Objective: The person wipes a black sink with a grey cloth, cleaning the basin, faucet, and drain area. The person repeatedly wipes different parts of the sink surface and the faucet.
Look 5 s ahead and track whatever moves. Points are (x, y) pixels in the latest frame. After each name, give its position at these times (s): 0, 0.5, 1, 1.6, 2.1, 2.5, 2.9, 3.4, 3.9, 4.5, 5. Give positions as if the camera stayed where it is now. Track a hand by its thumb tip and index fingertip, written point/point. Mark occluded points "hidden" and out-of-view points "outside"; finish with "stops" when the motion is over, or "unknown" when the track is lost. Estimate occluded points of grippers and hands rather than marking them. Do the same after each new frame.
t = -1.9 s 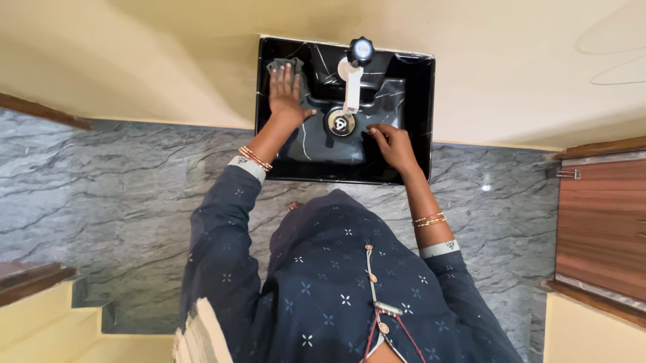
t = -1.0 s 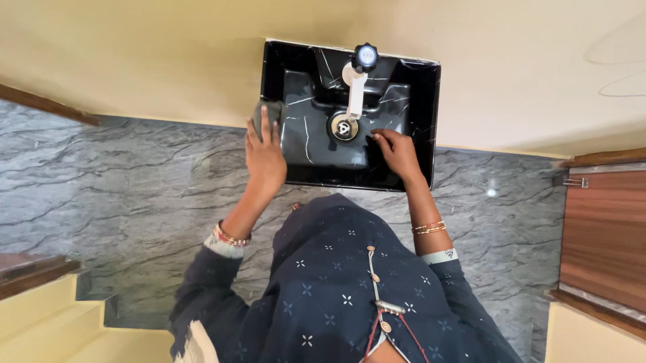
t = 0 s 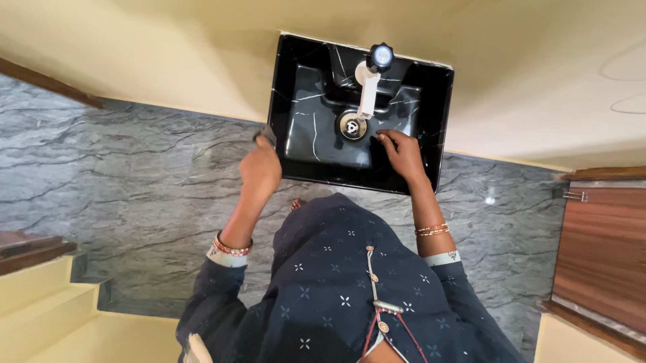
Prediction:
grey cloth: (265, 136) (349, 147) (356, 158) (405, 99) (420, 128) (412, 73) (401, 74) (371, 76) (338, 79) (340, 47) (337, 71)
left hand: (270, 151)/(258, 141) (333, 161)/(344, 146) (332, 153)/(330, 137) (318, 145)/(317, 124) (317, 146)/(319, 125) (334, 134)/(335, 102) (351, 123)/(356, 86) (352, 110)/(354, 86) (331, 86)/(320, 69) (356, 89)/(356, 54) (362, 124)/(356, 85)
right hand: (382, 136)/(379, 131) (389, 129)/(383, 126) (360, 159)/(362, 142) (399, 108)/(408, 84) (416, 141)/(420, 119) (417, 82)/(423, 63) (381, 92)/(385, 71) (364, 110)/(365, 87) (352, 110)/(352, 84) (374, 103)/(372, 82) (379, 93)/(376, 83)

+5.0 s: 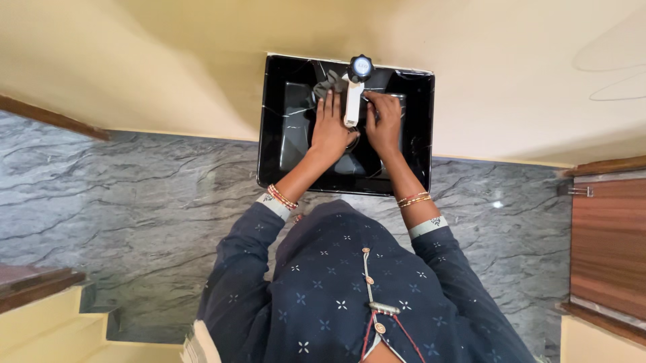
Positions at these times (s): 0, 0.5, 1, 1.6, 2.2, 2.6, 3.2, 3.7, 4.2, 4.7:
grey cloth: (329, 86) (321, 65) (326, 79) (325, 91) (364, 62) (377, 61) (359, 52) (372, 72) (346, 69) (359, 73)
left hand: (356, 135)/(348, 98) (336, 94)/(334, 73) (340, 111)/(342, 94) (334, 105)/(330, 105) (378, 84)/(373, 75) (364, 48)/(363, 43) (340, 53)/(344, 53) (371, 86)/(371, 86) (337, 59)/(345, 54) (329, 50)/(336, 50)
right hand: (370, 104)/(367, 95) (372, 104)/(369, 94) (372, 102)/(369, 94) (374, 100)/(371, 91) (381, 102)/(380, 92) (386, 97)/(383, 90) (399, 92)/(396, 86) (362, 96)/(371, 67) (339, 72)/(350, 55) (374, 43)/(361, 53)

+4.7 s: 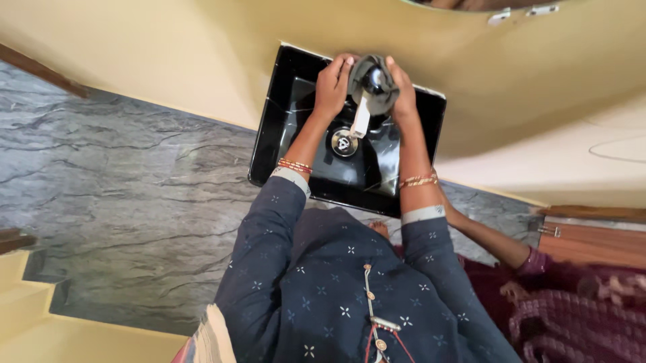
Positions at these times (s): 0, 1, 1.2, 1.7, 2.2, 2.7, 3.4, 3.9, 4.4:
grey cloth: (373, 86) (396, 130) (443, 91) (410, 92) (408, 90) (400, 100) (354, 105) (419, 128) (409, 132)
left hand: (350, 58)/(357, 60) (364, 77)/(364, 73) (361, 76)/(364, 74) (350, 77)/(341, 66) (345, 77)/(332, 71) (340, 94)/(335, 87) (340, 89)/(338, 89) stops
right hand: (393, 60)/(378, 66) (406, 125)/(405, 126) (444, 103)/(448, 95) (384, 106)/(390, 87) (386, 98)/(401, 85) (361, 119)/(383, 99) (350, 130)/(345, 123) (419, 142)/(412, 129) (383, 154)/(395, 130)

